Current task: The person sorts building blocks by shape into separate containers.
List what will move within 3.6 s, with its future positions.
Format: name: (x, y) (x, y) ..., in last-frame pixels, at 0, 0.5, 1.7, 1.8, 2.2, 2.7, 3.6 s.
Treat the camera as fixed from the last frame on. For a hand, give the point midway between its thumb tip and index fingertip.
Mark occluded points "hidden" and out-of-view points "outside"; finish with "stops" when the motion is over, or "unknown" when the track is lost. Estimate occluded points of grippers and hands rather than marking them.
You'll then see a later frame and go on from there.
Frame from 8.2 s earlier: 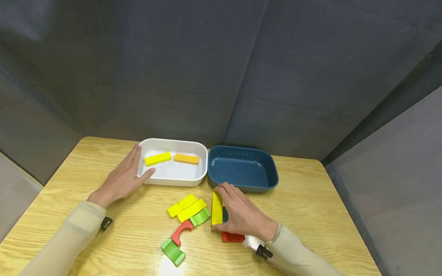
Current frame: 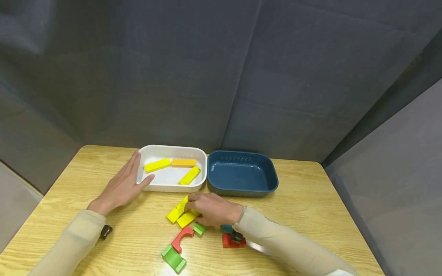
yellow rectangular block: (190, 216) (190, 216) (192, 213) (192, 213) (193, 210) (194, 205) (188, 185)
right hand: (197, 215) (197, 215) (199, 211) (200, 211) (201, 209) (202, 203) (196, 186)

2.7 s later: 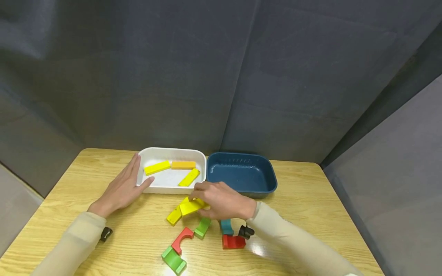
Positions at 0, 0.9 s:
yellow rectangular block: (193, 206) (187, 187)
right hand: (201, 204) (196, 187)

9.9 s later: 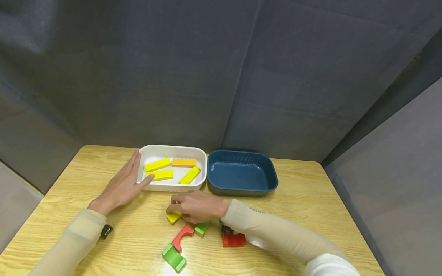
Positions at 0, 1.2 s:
yellow rectangular block: (176, 214) (177, 202)

